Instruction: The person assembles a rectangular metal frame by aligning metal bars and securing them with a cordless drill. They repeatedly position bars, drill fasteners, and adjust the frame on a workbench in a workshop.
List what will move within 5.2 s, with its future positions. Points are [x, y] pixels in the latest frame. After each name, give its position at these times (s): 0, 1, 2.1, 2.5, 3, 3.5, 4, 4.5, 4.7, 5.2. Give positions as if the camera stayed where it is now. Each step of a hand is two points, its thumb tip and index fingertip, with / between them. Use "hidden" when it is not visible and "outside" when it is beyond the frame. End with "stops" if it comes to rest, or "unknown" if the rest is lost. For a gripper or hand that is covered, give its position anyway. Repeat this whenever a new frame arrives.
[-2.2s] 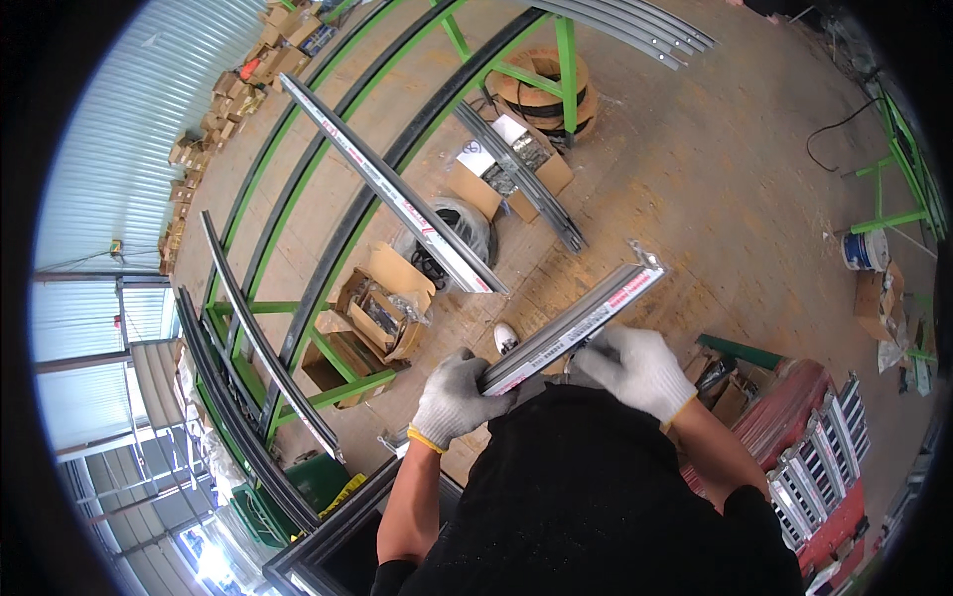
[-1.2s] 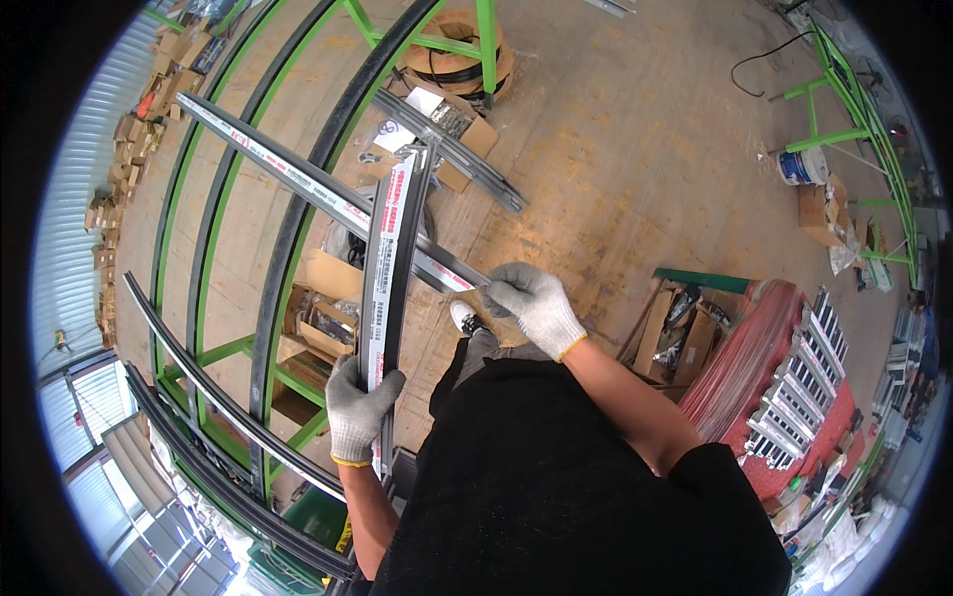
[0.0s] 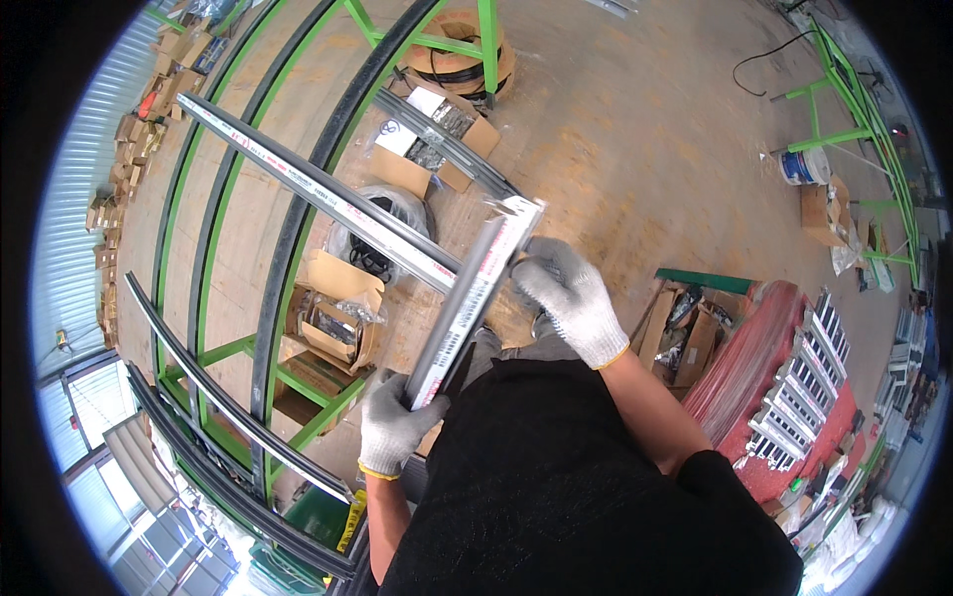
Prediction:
short metal bar with corner connectors: [444, 350] [473, 374] [461, 350] [456, 345] [457, 343] [458, 325] [453, 357] [509, 326] [510, 314] [449, 334]
long metal bar with printed tape: [316, 186] [331, 175] [338, 177] [337, 176] [335, 175] [334, 177] [328, 161] [374, 114] [367, 106] [321, 159]
left hand: [443, 402]/[420, 395] [442, 209]/[449, 226] [443, 210]/[445, 227] [442, 213]/[445, 215] [437, 204]/[444, 211] [393, 180]/[393, 174] [350, 281]/[366, 288] [398, 489]/[411, 484] [399, 471]/[447, 470] [376, 472]/[426, 467]
right hand: [529, 266]/[527, 258] [496, 301]/[501, 308] [477, 286]/[485, 293] [465, 282]/[477, 267] [481, 264]/[513, 251] [476, 262]/[519, 238] [499, 232]/[521, 212] [524, 181]/[533, 178] [524, 175]/[531, 181] [460, 311]/[457, 302]

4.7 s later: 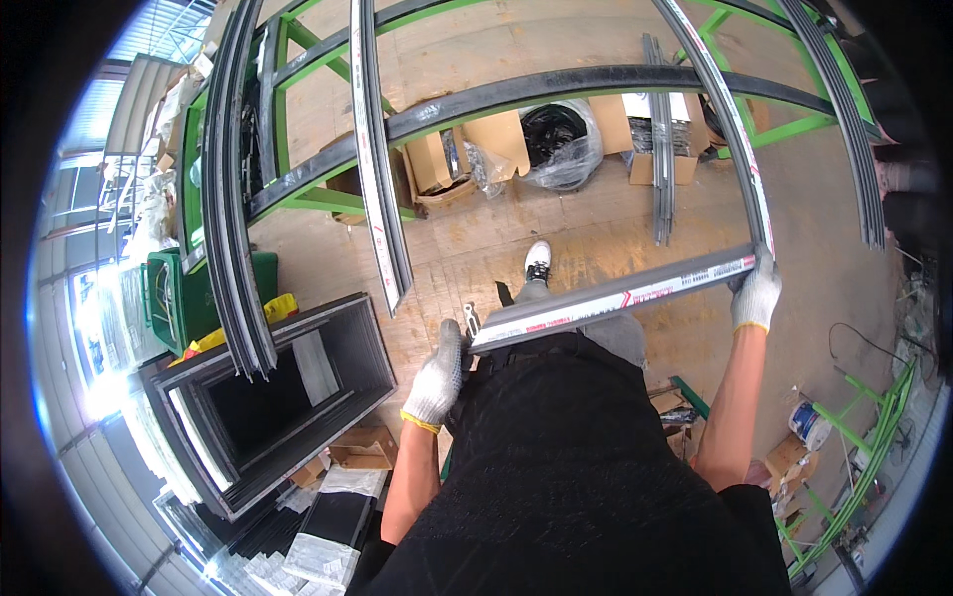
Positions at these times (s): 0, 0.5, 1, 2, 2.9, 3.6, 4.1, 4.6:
short metal bar with corner connectors: [622, 298] [623, 269] [633, 287] [627, 290] stops
long metal bar with printed tape: [715, 86] [711, 79] [736, 123] [749, 196] [754, 216] [740, 153] [723, 106] [723, 106]
long metal bar with printed tape: [369, 134] [369, 134] [369, 134] [383, 130] [391, 128] [425, 169] [419, 146] [446, 180]
left hand: [440, 321]/[470, 361] [429, 301]/[469, 342] [361, 218]/[367, 236] [443, 280]/[450, 297] [449, 190]/[452, 187] [472, 218]/[472, 211] [434, 200]/[454, 190] [400, 172]/[429, 183]
right hand: [762, 243]/[754, 249] [674, 266]/[658, 255] [513, 304]/[505, 297] [509, 315]/[508, 309] [506, 316]/[508, 307] [496, 308]/[497, 299] [522, 341]/[517, 332] [542, 542]/[544, 539]

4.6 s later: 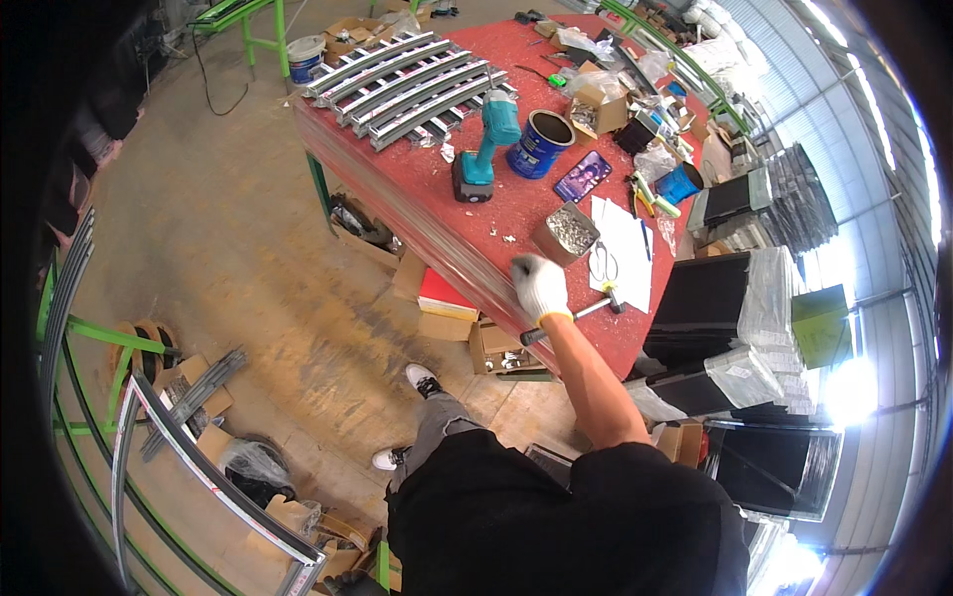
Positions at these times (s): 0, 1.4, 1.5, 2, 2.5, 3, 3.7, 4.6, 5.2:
short metal bar with corner connectors: [213, 480] [213, 480] [213, 480] [213, 480] [213, 480] [213, 480] [213, 480] [213, 480] [236, 475]
long metal bar with printed tape: [119, 484] [119, 484] [119, 484] [119, 484] [119, 484] [119, 484] [119, 484] [119, 484] [120, 529]
long metal bar with printed tape: [298, 586] [298, 586] [298, 586] [298, 586] [298, 586] [298, 586] [298, 586] [298, 586] outside
small screw: hidden [338, 391] [337, 397] [344, 422] hidden hidden [344, 546] hidden hidden
left hand: outside/[314, 581] [332, 429]/[359, 444] [328, 427]/[357, 443] [339, 437]/[357, 447] [346, 504]/[355, 510] [296, 534]/[290, 541] [302, 522]/[308, 545] [303, 520]/[311, 545] [313, 576]/[292, 564]
right hand: [516, 267]/[515, 264] [367, 413]/[364, 402] [364, 418]/[359, 407] [368, 445]/[361, 433] [355, 495]/[351, 487] [352, 540]/[353, 537] [348, 548]/[355, 548] [355, 548]/[343, 532] [289, 496]/[289, 511]

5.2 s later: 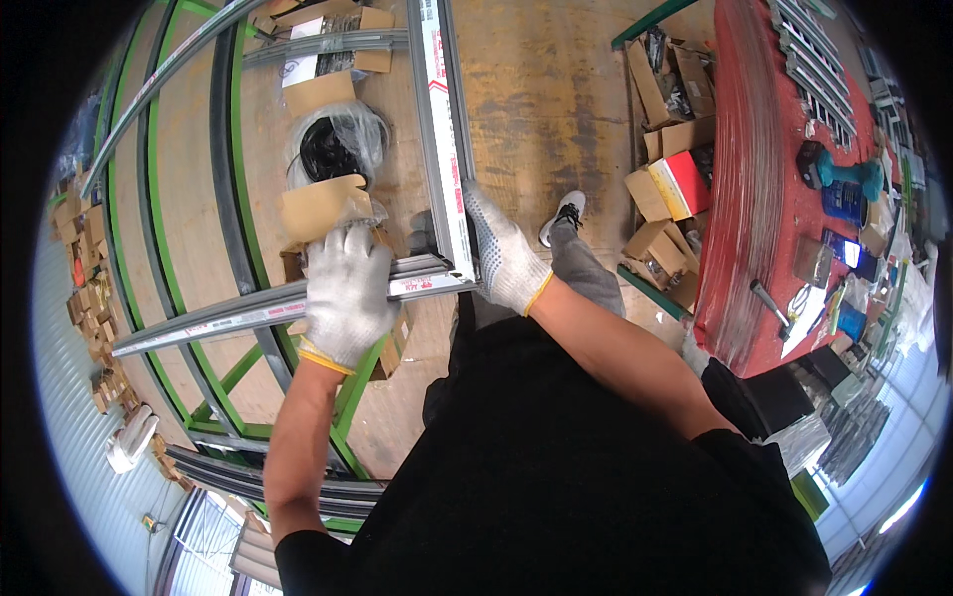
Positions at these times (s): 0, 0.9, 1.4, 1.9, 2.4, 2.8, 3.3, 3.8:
short metal bar with corner connectors: [442, 112] [439, 110] [434, 85] [404, 75] outside outside outside hidden
long metal bar with printed tape: [164, 72] [199, 26] [195, 20] [184, 25] outside outside hidden hidden
long metal bar with printed tape: [256, 311] [230, 318] [213, 316] [209, 324] hidden hidden hidden hidden
left hand: [392, 290]/[382, 257] [412, 323]/[394, 318] [432, 305]/[477, 296] [411, 324]/[453, 315] [354, 317]/[373, 312] [452, 169]/[457, 164] [628, 110]/[625, 123] [722, 153]/[712, 154]
right hand: [474, 185]/[435, 200] [490, 187]/[471, 212] outside outside [566, 14]/[566, 23] [761, 208]/[762, 202] [789, 249]/[785, 250] [792, 259]/[787, 257]

